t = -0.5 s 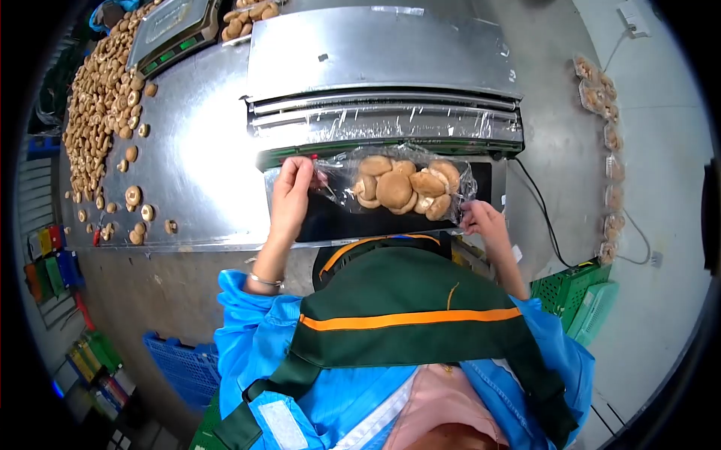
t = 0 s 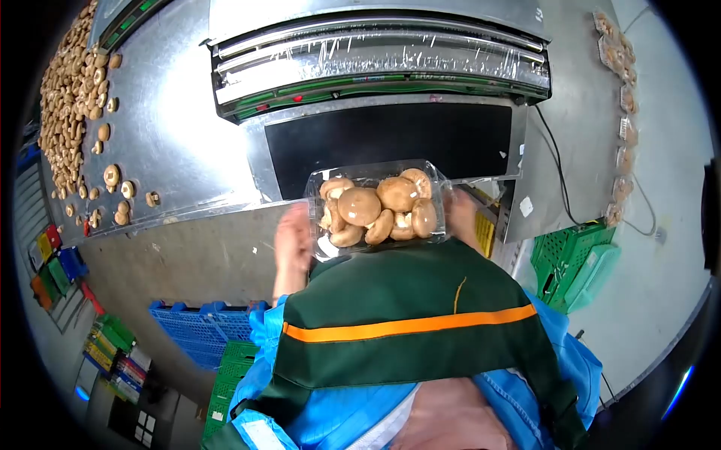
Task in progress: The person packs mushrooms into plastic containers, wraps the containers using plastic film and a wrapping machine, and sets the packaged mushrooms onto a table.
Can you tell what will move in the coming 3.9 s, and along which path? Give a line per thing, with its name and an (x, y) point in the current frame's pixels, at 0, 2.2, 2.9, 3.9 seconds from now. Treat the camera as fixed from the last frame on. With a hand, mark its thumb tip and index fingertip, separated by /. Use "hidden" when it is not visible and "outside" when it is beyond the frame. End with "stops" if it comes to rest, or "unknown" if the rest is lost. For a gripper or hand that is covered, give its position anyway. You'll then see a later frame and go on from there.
clear plastic tray of mushrooms: (375, 208) (614, 65) (618, 87) (618, 87)
left hand: (293, 206)/(298, 214) (134, 214)/(125, 210) outside (282, 12)/outside
right hand: (446, 199)/(447, 197) (605, 81)/(617, 79) (579, 106)/(579, 98) outside

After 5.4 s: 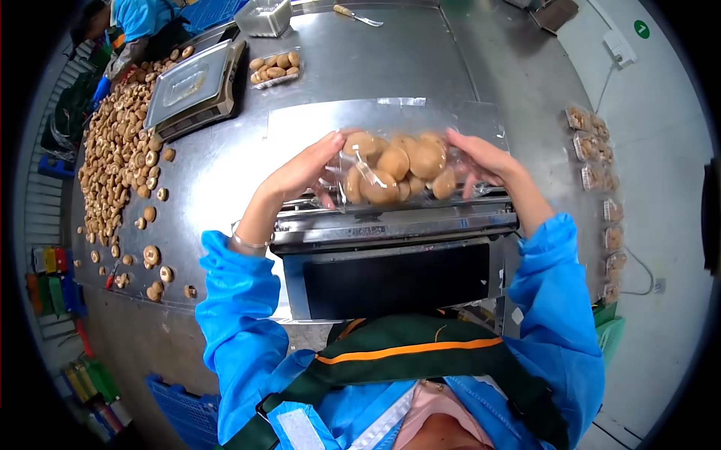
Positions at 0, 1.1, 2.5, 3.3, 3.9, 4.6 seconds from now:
clear plastic tray of mushrooms: (397, 169) (391, 331) (591, 217) (599, 207) stops
clear plastic tray of mushrooms: (275, 69) (275, 69) (275, 69) (275, 69) (274, 41) (408, 150)
left hand: (343, 135)/(358, 139) (320, 331)/(326, 336) (341, 170)/(322, 153) (249, 88)/(253, 91) (246, 62)/(245, 64) (326, 214)/(306, 203)
right hand: (453, 135)/(434, 148) (460, 314)/(460, 321) (605, 221)/(601, 227) (564, 221)/(563, 217) (476, 139)/(471, 128) (492, 187)/(504, 171)

